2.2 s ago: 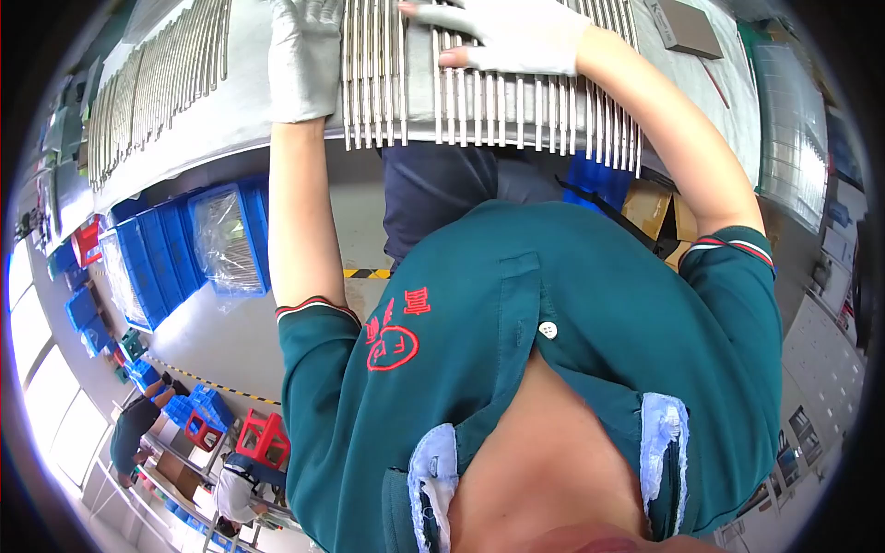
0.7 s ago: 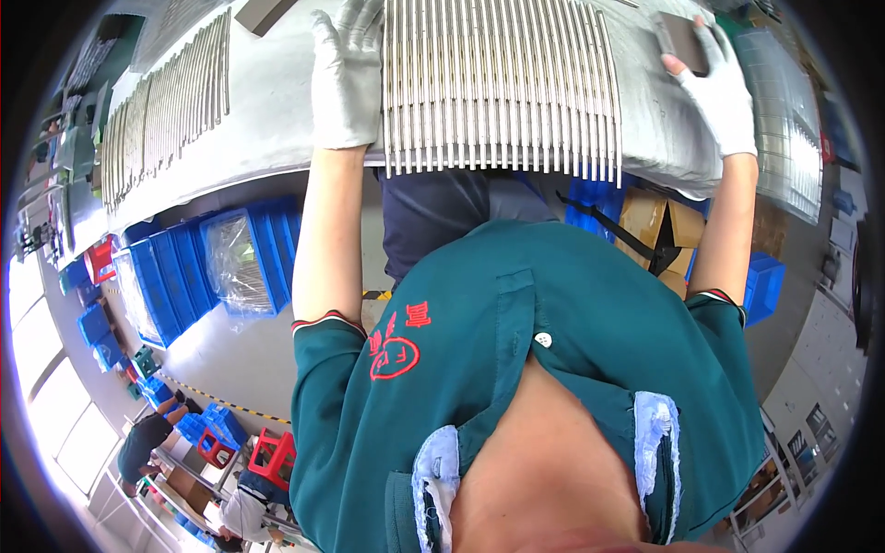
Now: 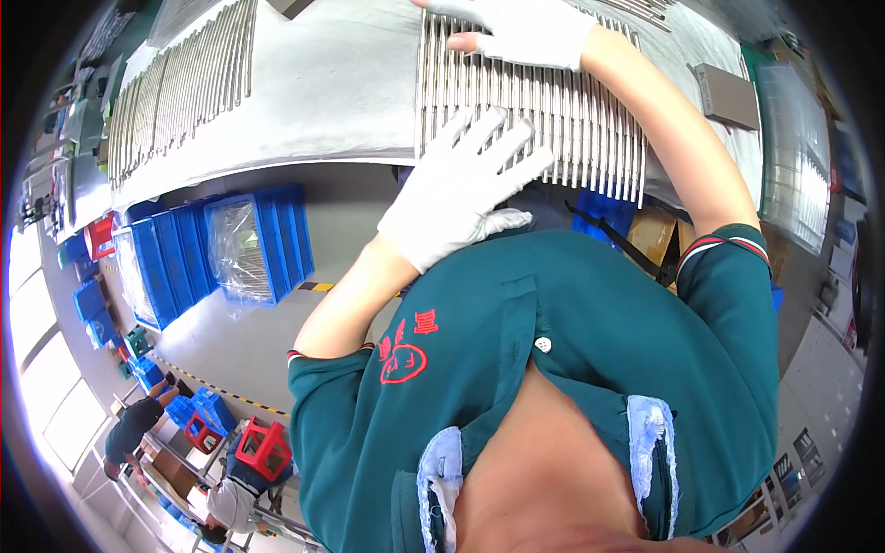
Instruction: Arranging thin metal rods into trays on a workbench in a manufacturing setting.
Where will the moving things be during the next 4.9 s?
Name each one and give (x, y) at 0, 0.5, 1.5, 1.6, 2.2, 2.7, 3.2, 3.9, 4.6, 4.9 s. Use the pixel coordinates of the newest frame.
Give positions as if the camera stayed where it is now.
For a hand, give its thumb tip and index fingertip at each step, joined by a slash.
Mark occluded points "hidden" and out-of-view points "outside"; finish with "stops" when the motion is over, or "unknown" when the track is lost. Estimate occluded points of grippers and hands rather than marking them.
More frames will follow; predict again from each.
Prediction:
row of thin metal rods: (526, 97) (471, 89) (469, 83) (465, 87) (502, 93) (575, 101) (562, 87) (579, 89) (588, 94) (587, 94)
left hand: (526, 217)/(544, 147) (475, 206)/(487, 146) (407, 144)/(364, 93) (402, 144)/(364, 94) (391, 142)/(365, 92) (452, 145)/(436, 75) (579, 221)/(623, 184) (593, 217)/(642, 200) (613, 209)/(655, 207) (613, 214)/(657, 208)
right hand: (449, 41)/outside (379, 67)/(353, 29) (493, 46)/outside (560, 60)/outside (483, 68)/(454, 7) (552, 73)/(529, 17) (483, 30)/outside (518, 26)/outside (538, 28)/outside (544, 29)/outside

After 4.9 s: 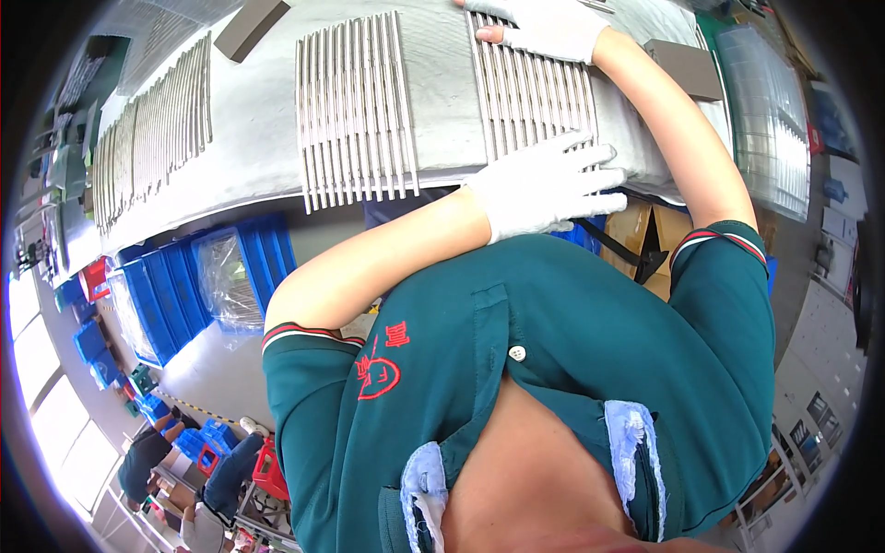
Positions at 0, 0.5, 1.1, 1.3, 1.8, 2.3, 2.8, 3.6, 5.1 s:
row of thin metal rods: (534, 94) (517, 94) (529, 94) (526, 95) (518, 97) (545, 105) (372, 106) (379, 101) (497, 79)
left hand: (576, 212)/(622, 200) (546, 222)/(595, 197) (567, 213)/(610, 206) (560, 219)/(606, 205) (544, 220)/(591, 197) (528, 208)/(559, 155) (418, 206)/(423, 145) (424, 218)/(451, 175) (517, 154)/(504, 77)
right hand: (483, 35)/outside (448, 38)/outside (475, 36)/outside (469, 35)/outside (448, 39)/outside (440, 19)/outside (326, 66)/(301, 42) (337, 63)/(312, 36) (540, 155)/(517, 71)

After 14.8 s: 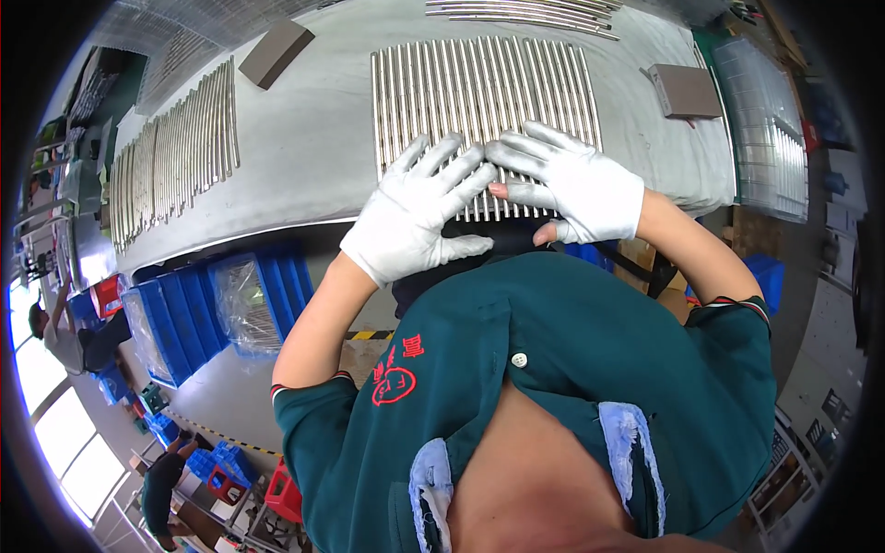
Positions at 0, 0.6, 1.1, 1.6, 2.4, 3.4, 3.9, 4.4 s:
left hand: (486, 246)/(491, 165) (503, 256)/(513, 177) (471, 257)/(477, 183) (434, 103)/(424, 51) unknown
right hand: (538, 253)/(491, 184) (559, 253)/(522, 192) (532, 255)/(483, 195) (476, 127)/(439, 81) (486, 128)/(450, 81) (509, 132)/(475, 80) (522, 134)/(486, 81) (501, 130)/(466, 75)

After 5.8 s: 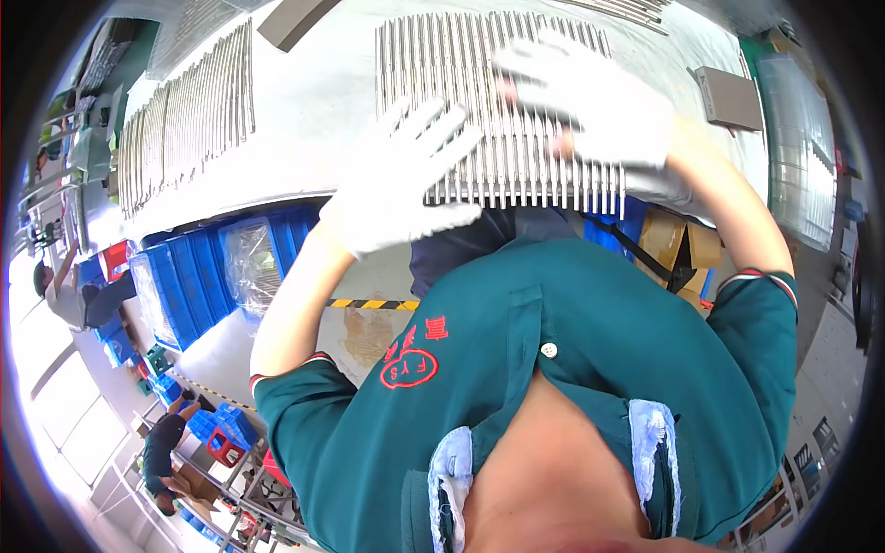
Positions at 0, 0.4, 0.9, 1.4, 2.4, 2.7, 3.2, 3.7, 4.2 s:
row of thin metal rods: (501, 108) (508, 104) (508, 105) (500, 105) (492, 101) (514, 99) (494, 105) (508, 100) (536, 107)
left hand: (470, 201)/(469, 119) (498, 233)/(526, 156) (494, 234)/(526, 172) (477, 230)/(505, 167) (460, 229)/(495, 172) (504, 235)/(548, 180) (461, 241)/(495, 180) (495, 240)/(538, 176) (504, 56)/(489, 3)
right hand: (543, 133)/(501, 70) (576, 247)/(537, 183) (575, 244)/(534, 188) (564, 239)/(518, 189) (555, 233)/(508, 192) (600, 227)/(562, 188) (547, 236)/(508, 197) (582, 231)/(547, 187) (564, 63)/(553, 17)

